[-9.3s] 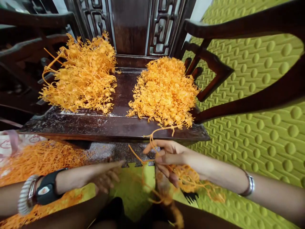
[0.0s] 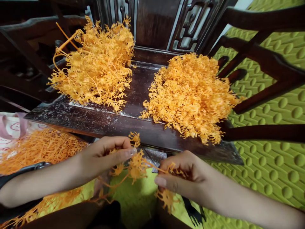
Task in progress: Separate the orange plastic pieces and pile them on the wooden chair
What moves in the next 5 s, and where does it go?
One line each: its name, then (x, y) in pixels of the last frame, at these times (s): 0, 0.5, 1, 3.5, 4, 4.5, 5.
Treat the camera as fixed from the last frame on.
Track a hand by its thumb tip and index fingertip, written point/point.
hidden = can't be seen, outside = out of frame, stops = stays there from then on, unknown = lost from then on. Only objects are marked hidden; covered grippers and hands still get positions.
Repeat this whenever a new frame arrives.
orange plastic branching sprig: (133, 167) (132, 191) (112, 158) (150, 167) (145, 189) (122, 153) (121, 143)
small orange plastic florets: (174, 172) (200, 193) (220, 208) (171, 177) (177, 180) (180, 181) (182, 134)
left hand: (136, 150)/(123, 163) (122, 185)/(112, 193) (103, 152)/(98, 161) (158, 150)/(148, 178) (151, 183)/(127, 212) (129, 124)/(127, 149) (134, 115)/(159, 120)

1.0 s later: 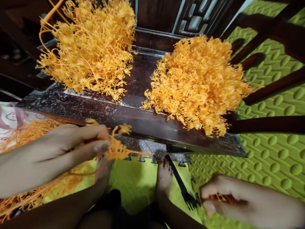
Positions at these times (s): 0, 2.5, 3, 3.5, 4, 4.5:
orange plastic branching sprig: (112, 149) (154, 159) (146, 180) (123, 144) (121, 132) (128, 130)
small orange plastic florets: (222, 199) (177, 170) (180, 172) (182, 172) (188, 125) (213, 48)
left hand: (101, 143)/(96, 152) (162, 141)/(151, 171) (154, 176)/(128, 204) (131, 112)/(127, 140) (136, 99)/(167, 105) (149, 92)/(176, 77)
right hand: (208, 205)/(205, 210) (151, 177)/(141, 185) (169, 187)/(179, 199) (174, 172)/(176, 190) (176, 123)/(187, 134) (209, 55)/(215, 52)

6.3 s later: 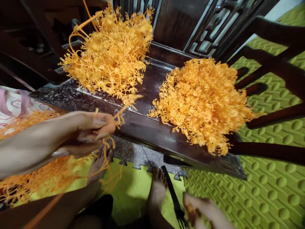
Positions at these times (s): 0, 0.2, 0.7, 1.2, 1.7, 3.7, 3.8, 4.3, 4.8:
orange plastic branching sprig: (106, 143) (121, 153) (125, 154) (116, 147) (138, 184) hidden (134, 173) (143, 173) (118, 162)
small orange plastic florets: hidden hidden hidden hidden hidden hidden hidden (179, 161) (199, 171)
left hand: (105, 119)/(100, 134) (122, 121)/(87, 142) (130, 217)/(100, 222) (117, 208)/(119, 216) (137, 174)/(141, 183) unknown

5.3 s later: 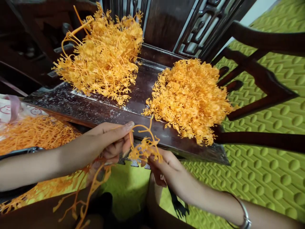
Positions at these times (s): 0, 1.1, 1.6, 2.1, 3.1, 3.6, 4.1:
orange plastic branching sprig: (129, 149) (120, 148) (131, 172) (151, 213) (158, 190) outside (160, 180)
small orange plastic florets: hidden (193, 177) hidden (214, 61) hidden hidden hidden
right hand: (148, 154)/(145, 166) (182, 179)/(193, 195) unknown

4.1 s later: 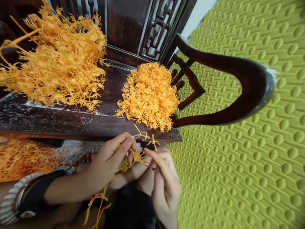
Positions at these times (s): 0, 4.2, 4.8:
left hand: (134, 138)/(133, 151) (150, 91)/(150, 92) (169, 228)/(181, 170)

